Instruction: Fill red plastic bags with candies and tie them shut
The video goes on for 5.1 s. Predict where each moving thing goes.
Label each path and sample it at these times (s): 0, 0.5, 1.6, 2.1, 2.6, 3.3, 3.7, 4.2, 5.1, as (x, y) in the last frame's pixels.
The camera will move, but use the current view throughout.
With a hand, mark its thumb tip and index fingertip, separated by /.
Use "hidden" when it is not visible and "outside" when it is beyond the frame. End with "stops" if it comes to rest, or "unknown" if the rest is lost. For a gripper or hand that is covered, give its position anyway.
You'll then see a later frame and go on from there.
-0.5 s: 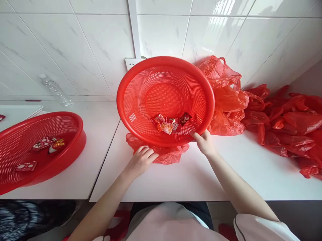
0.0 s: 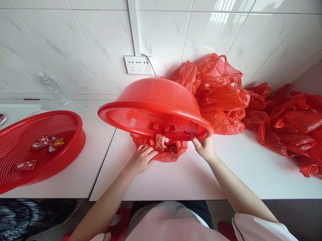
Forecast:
red plastic colander basket: (172, 93) (181, 84) (110, 95) hidden hidden (31, 153) stops
red plastic bag: (161, 149) (160, 146) (159, 146) (159, 146) (159, 146) (158, 146) (160, 142) (167, 127) (176, 126)

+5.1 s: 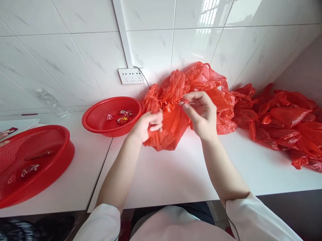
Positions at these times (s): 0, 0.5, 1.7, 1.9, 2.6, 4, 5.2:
red plastic bag: (166, 130) (156, 147) (159, 150) (158, 150) (161, 150) (161, 150) hidden
left hand: (163, 115)/(161, 118) (161, 117)/(168, 134) (153, 137)/(158, 130) (147, 138)/(148, 135) (147, 139)/(146, 136) (156, 150)/(157, 151) (164, 153)/(171, 147)
right hand: (183, 107)/(182, 101) (175, 121)/(174, 120) (173, 127)/(169, 125) (181, 129)/(178, 128) (172, 140)/(173, 131) unknown

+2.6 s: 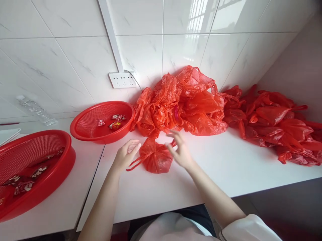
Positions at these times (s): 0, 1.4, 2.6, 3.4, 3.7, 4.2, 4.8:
red plastic bag: hidden hidden (165, 167) (154, 157) (154, 165) (148, 161) (147, 157)
left hand: (140, 145)/(140, 142) (151, 155)/(152, 156) (158, 160)/(165, 154) (139, 159)/(142, 151) (143, 165)/(147, 170) (135, 167)/(140, 154) (138, 169)/(145, 149)

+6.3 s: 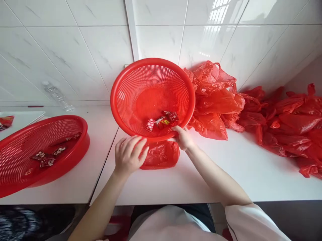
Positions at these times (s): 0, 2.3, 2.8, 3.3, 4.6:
red plastic colander basket: (152, 100) (90, 122) (70, 134) (51, 146) (51, 146)
red plastic bag: (158, 154) (158, 154) (158, 154) (158, 154) (167, 138)
right hand: (172, 128)/(172, 126) (159, 134)/(155, 135) unknown

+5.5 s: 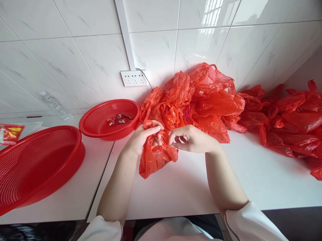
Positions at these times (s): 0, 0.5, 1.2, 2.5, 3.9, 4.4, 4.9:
red plastic bag: (157, 151) (169, 149) (173, 146) (277, 104) (302, 101) hidden hidden
red plastic bag: hidden hidden hidden hidden (171, 138) (159, 147) (169, 150)
red plastic bag: hidden hidden hidden hidden (190, 132) (185, 130) (217, 123)
left hand: (161, 126)/(161, 130) (163, 127)/(169, 119) (136, 138)/(140, 146) (166, 156)/(168, 154) (168, 164)/(168, 138) (146, 139)/(145, 131) (152, 148)/(151, 145)
right hand: (173, 144)/(172, 145) (164, 124)/(158, 127) (194, 132)/(189, 133) (293, 86)/(303, 83) (179, 159)/(176, 151) (193, 133)/(188, 133) (230, 131)/(235, 120)

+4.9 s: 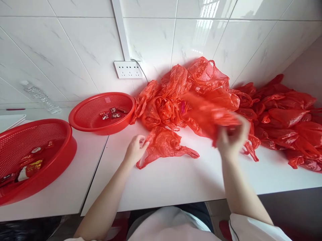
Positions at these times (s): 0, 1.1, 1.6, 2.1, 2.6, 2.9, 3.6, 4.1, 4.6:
red plastic colander basket: (103, 113) (103, 113) (103, 113) (103, 113) (101, 116) (98, 113) (143, 99) (143, 100) (128, 111)
red plastic bag: (164, 145) (158, 147) (152, 155) (146, 159) (134, 158) (134, 158) (144, 151) stops
red plastic bag: (211, 117) (240, 140) stops
left hand: (147, 143)/(146, 140) (148, 160)/(152, 146) (147, 157)/(148, 159) (142, 155)/(149, 150) (111, 155)/(105, 151) (112, 152)/(112, 147) (114, 140)/(109, 139) (116, 140)/(115, 132) (118, 144)/(116, 134)

